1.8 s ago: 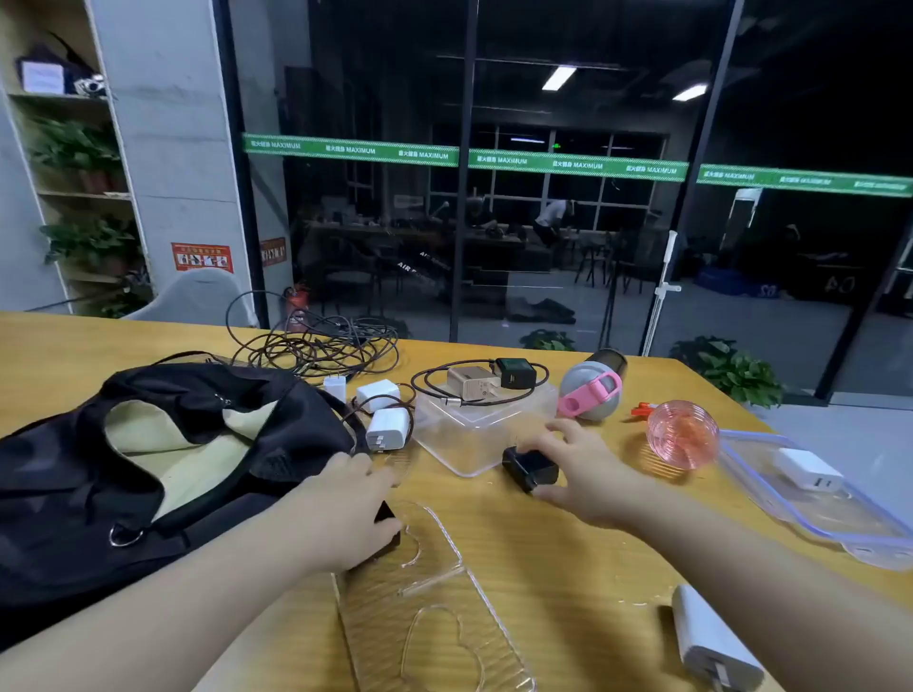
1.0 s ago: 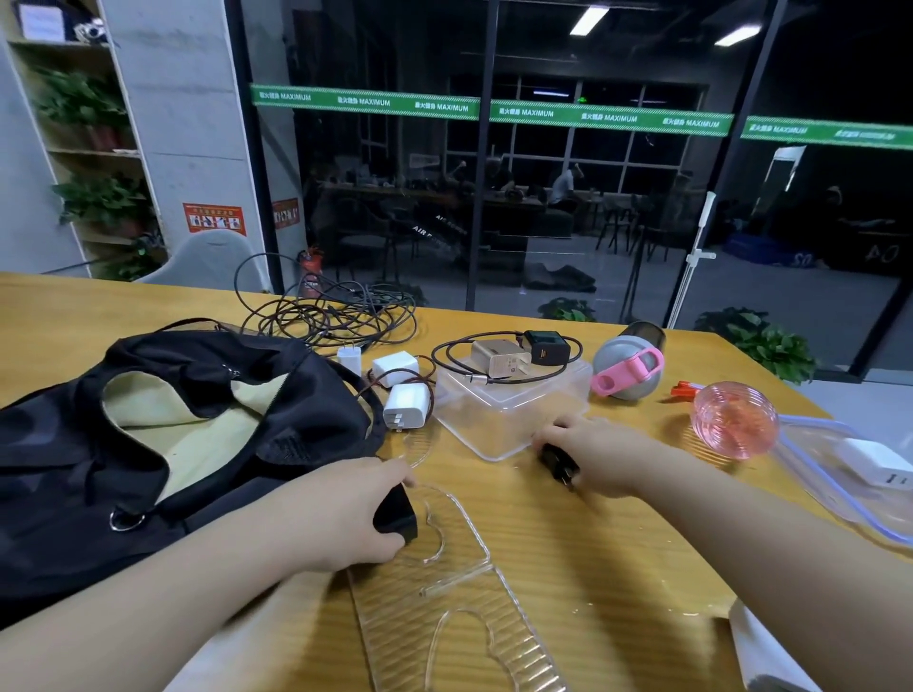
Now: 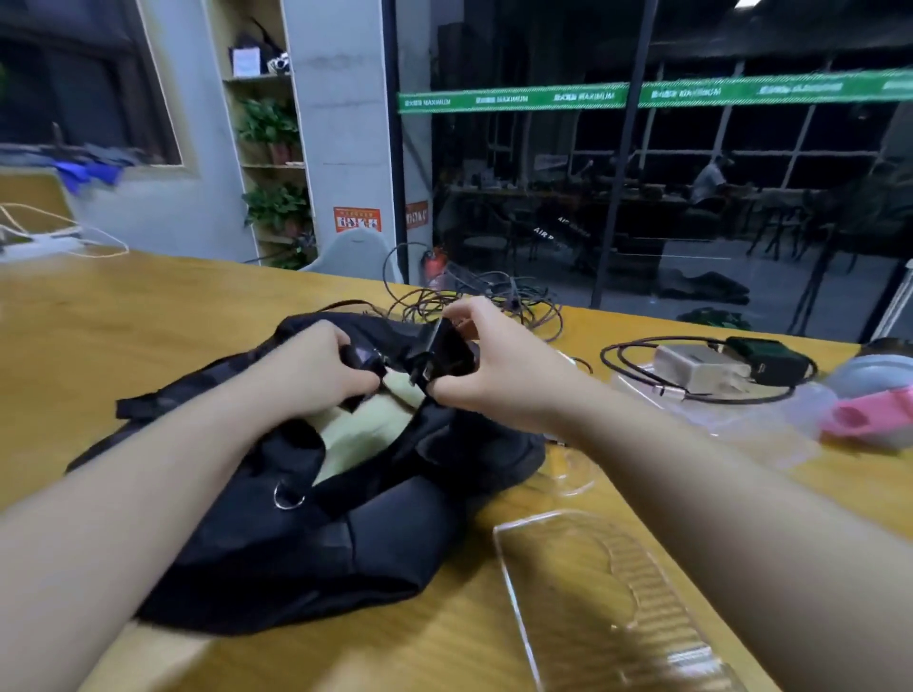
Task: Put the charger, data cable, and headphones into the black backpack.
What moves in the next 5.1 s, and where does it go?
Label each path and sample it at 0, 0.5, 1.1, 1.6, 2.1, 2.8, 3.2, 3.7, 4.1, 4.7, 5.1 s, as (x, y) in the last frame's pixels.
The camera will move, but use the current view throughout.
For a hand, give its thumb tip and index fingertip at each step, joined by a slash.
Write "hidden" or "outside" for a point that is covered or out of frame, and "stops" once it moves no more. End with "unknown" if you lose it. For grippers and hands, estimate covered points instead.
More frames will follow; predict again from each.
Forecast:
glossy black charger: (362, 362) (361, 406) (361, 405) (352, 405) (352, 405) (352, 405) hidden hidden hidden hidden hidden
black charger: (442, 354) (404, 375) (414, 430) (435, 427) (420, 415) stops
left hand: (379, 378)/(356, 361) (383, 432)/(369, 414) (358, 413)/(373, 370) (324, 415)/(352, 342) (563, 410)/(582, 337) outside outside outside unknown
right hand: (426, 382)/(432, 311) (367, 401)/(393, 367) (414, 422)/(419, 404) (445, 434)/(443, 401) (540, 467)/(558, 344) outside outside outside unknown

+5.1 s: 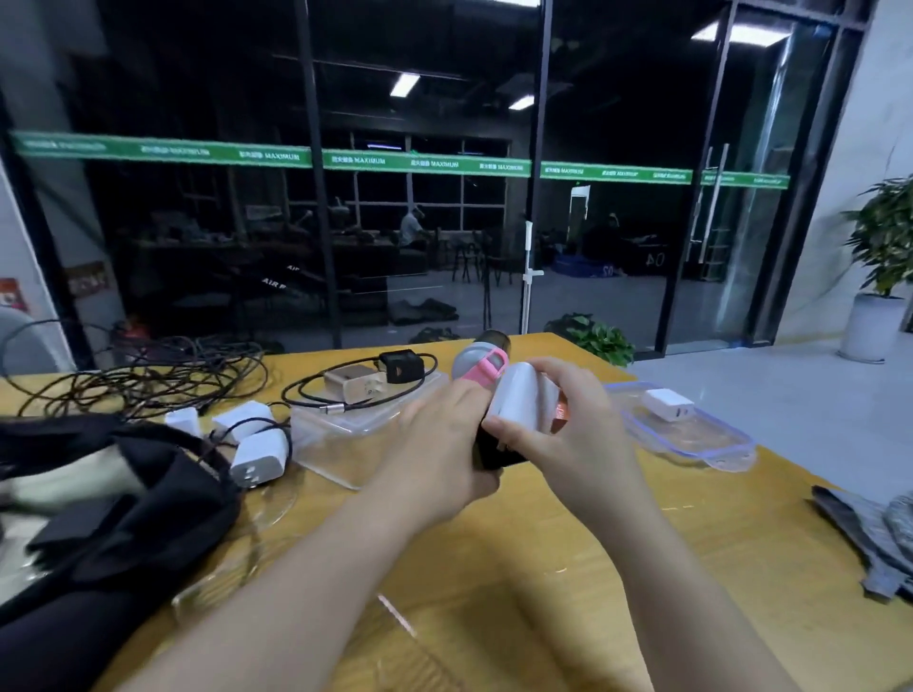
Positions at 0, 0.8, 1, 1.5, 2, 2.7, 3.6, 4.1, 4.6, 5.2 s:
large white charger: (522, 399) (107, 472) (76, 478) (26, 533) (19, 565) (48, 569) (50, 563) stops
large black charger: (498, 448) (15, 474) outside outside outside outside outside outside stops
gold charger: (354, 382) (354, 382) (354, 382) (354, 382) (354, 382) (354, 382) (354, 382) (354, 382) (354, 382) (374, 383)
left hand: (500, 457)/(491, 416) (58, 496)/(29, 430) outside outside outside (44, 562)/(61, 519) (110, 441)/(143, 418) (331, 393)/(325, 337) (411, 451)/(409, 392) (399, 394)/(387, 364)
right hand: (482, 419)/(517, 356) (45, 528)/(93, 416) (13, 526)/(72, 426) outside/(32, 493) outside (5, 626)/(99, 530) (97, 549)/(113, 512) (358, 415)/(365, 362) (578, 389)/(604, 349) (641, 403)/(657, 380)

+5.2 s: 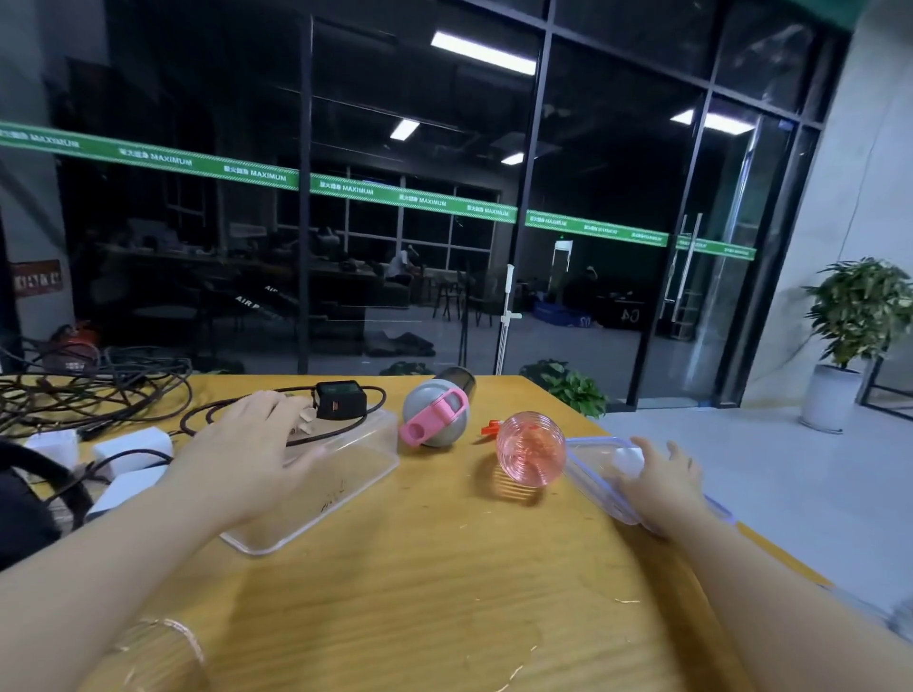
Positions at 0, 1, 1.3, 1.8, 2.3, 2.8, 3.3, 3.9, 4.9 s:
gold charger: (302, 418) (292, 409) (295, 396) (155, 438) outside outside outside hidden outside
white dual-port charger: (629, 461) (601, 413) (566, 393) (438, 350) (181, 370) outside outside outside outside
left hand: (329, 434)/(321, 396) (315, 420)/(311, 376) (315, 418)/(309, 360) (232, 482)/(217, 390) outside outside outside outside outside
right hand: (613, 464)/(632, 438) (589, 415)/(595, 391) (549, 398)/(564, 366) (418, 342)/(450, 357) (163, 357)/(219, 364) outside outside outside (50, 503)/(40, 462)

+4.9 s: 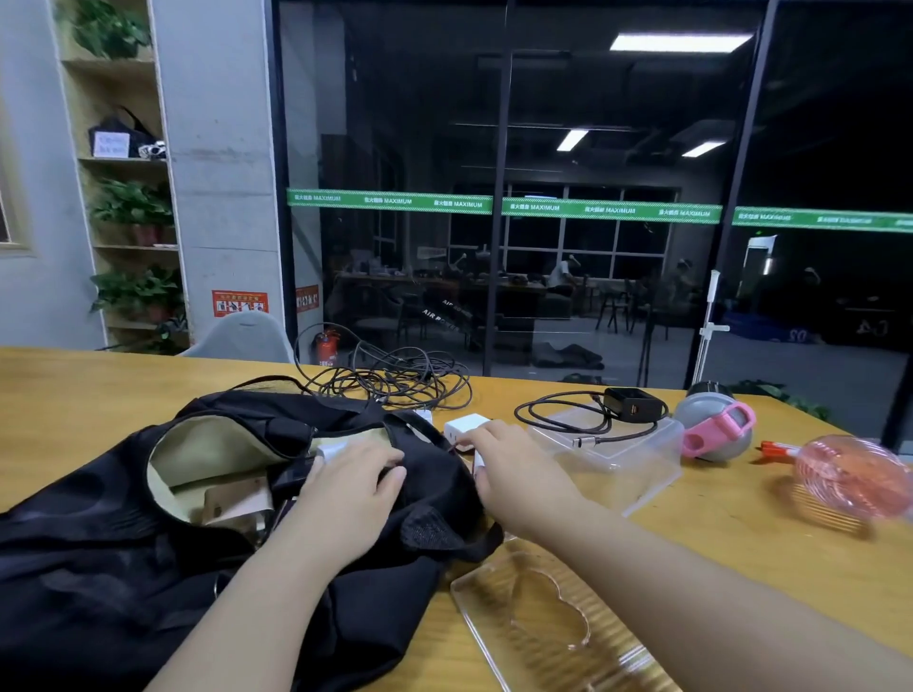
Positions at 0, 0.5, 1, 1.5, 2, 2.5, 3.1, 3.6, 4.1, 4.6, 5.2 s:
rounded white charger: (479, 461) (483, 455) (469, 465) (382, 431) (367, 473) (352, 474) (282, 466) (236, 476) stops
square white charger: (465, 429) (465, 429) (465, 429) (465, 429) (459, 430) (452, 430) (417, 398) (351, 454) (373, 458) stops
small white charger: (422, 417) (422, 417) (422, 417) (422, 417) (422, 417) (422, 417) (422, 417) (422, 417) (422, 417) (423, 417) (409, 398)
left hand: (394, 457)/(407, 459) (407, 476)/(409, 459) (406, 477)/(403, 449) (329, 444)/(334, 415) (339, 443)/(368, 443) (365, 450)/(350, 454) (278, 453)/(280, 435) (316, 442)/(335, 414) (342, 446)/(360, 446) (340, 446)/(355, 450) (343, 441)/(342, 436)
right hand: (473, 459)/(455, 430) (482, 495)/(456, 455) (483, 482)/(461, 431) (368, 456)/(375, 391) (426, 408)/(419, 395) (455, 430)/(457, 415) (419, 399)/(415, 378) (340, 476)/(333, 438) (434, 405)/(433, 389) (410, 431)/(412, 411) (393, 405)/(405, 376)

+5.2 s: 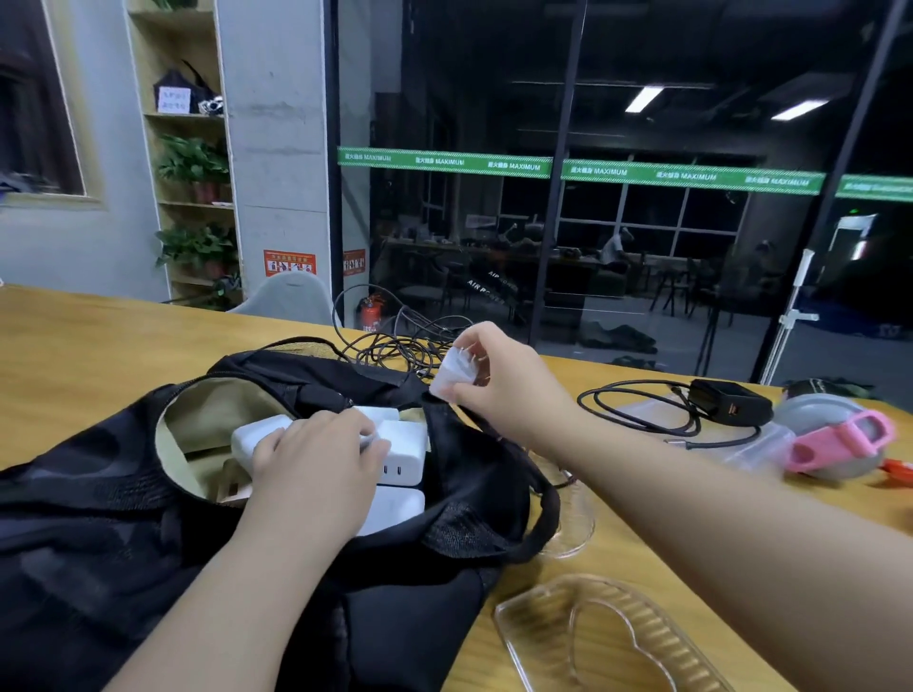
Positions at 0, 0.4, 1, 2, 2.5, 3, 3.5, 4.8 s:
small white charger: (455, 374) (422, 472) (447, 505) (457, 515) (455, 514) (458, 516) (455, 509) hidden
black charger with orange port: (730, 402) (730, 402) (730, 402) (730, 402) (708, 403) (692, 396) (705, 376) (713, 421)
coiled black data cable: (653, 414) (653, 414) (653, 414) (653, 414) (648, 409) (638, 404) (640, 402) (682, 419)
left hand: (375, 418)/(375, 411) (398, 403)/(415, 398) (485, 521)/(487, 479) (460, 485)/(508, 487) (458, 486)/(508, 481) (462, 487)/(509, 484) (464, 484)/(501, 485) (644, 437)/(634, 422)
right hand: (436, 382)/(452, 347) (407, 482)/(431, 453) (465, 547)/(464, 473) (653, 385)/(686, 339) (667, 410)/(675, 422) (710, 410)/(671, 393) (732, 387)/(682, 374) (710, 430)/(671, 414)

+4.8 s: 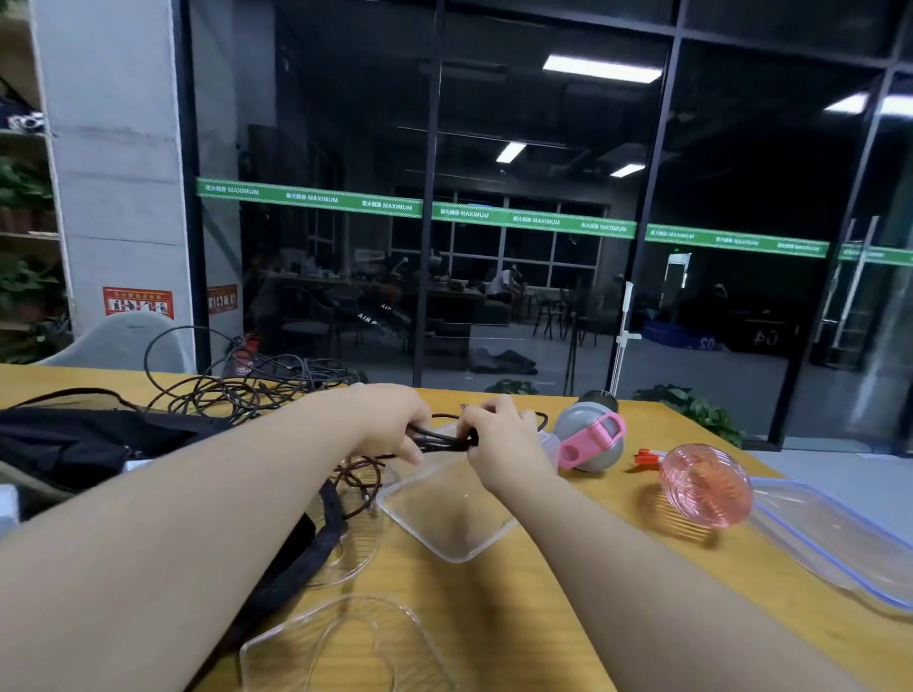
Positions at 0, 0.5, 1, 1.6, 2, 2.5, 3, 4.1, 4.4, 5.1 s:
black backpack: (128, 499) (128, 499) (128, 499) (128, 499) (128, 499) (128, 499) (128, 499) outside outside outside
black charger with orange port: (471, 435) (484, 426) (491, 338) (90, 278) (97, 396) (17, 502) outside (73, 520) (7, 539) (7, 539)
coiled black data cable: (438, 437) (467, 418) (455, 312) (96, 300) outside (15, 510) (27, 532) (67, 485) (100, 491) (100, 491)
left hand: (423, 456)/(411, 444) (469, 405)/(448, 414) (478, 317)/(448, 319) (131, 352)/(95, 346) outside (71, 467)/(88, 455) (35, 544)/(156, 469) (145, 492)/(124, 470) (1, 446)/(64, 428) outside
right hand: (481, 443)/(455, 432) (471, 438)/(467, 416) (476, 344)/(461, 321) (227, 304)/(221, 246) (195, 393)/(205, 371) (79, 516)/(150, 446) (235, 452)/(219, 440) (249, 394)/(258, 409) (228, 375)/(233, 396) (61, 474)/(65, 410)

